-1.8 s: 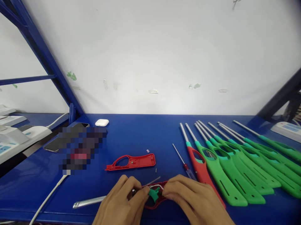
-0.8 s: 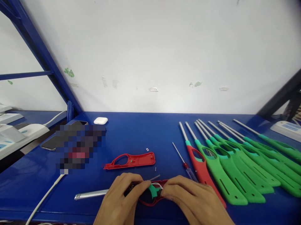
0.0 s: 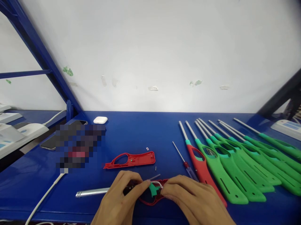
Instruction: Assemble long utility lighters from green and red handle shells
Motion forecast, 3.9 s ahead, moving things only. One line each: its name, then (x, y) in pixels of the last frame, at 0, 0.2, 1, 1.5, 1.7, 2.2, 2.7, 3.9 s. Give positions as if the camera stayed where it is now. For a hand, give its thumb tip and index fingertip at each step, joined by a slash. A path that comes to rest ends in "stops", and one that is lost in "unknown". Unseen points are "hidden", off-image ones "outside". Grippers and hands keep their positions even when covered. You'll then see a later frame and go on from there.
left hand: (133, 191)/(151, 182) (133, 189)/(150, 179) (134, 188)/(151, 181) (132, 193)/(153, 183) (143, 198)/(151, 189) (148, 195)/(152, 187) (147, 194)/(153, 189) (148, 195)/(153, 185)
right hand: (172, 195)/(159, 195) (173, 194)/(160, 194) (174, 193)/(159, 193) (173, 195)/(159, 194) (171, 196)/(159, 197) (173, 195)/(162, 193) (169, 195)/(161, 196) (166, 192)/(168, 196)

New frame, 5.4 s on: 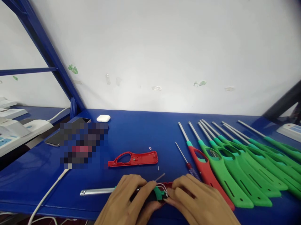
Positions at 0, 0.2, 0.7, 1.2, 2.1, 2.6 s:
left hand: (151, 199)/(156, 186) (133, 189)/(144, 182) (136, 196)/(145, 187) (128, 192)/(147, 183) (107, 168)/(125, 163) (127, 175)/(139, 172)
right hand: (170, 198)/(172, 203) (170, 196)/(170, 201) (170, 179)/(157, 172) (172, 182)/(156, 186) (160, 153)/(159, 153) (161, 163)/(166, 166)

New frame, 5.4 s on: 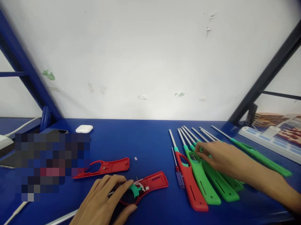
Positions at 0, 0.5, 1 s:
open red lighter with metal tube and green trigger: (129, 193) (132, 200) (130, 201)
empty red handle shell half: (104, 168) (104, 168) (116, 166)
small clear gas canister: (195, 157) (200, 165) (186, 168)
green utility lighter: (199, 172) (197, 174) (199, 183)
left hand: (132, 202)/(133, 181) (130, 201)/(136, 177) (137, 159)/(138, 152)
right hand: (200, 151)/(201, 156) (193, 154)/(196, 158) (187, 167)/(185, 169)

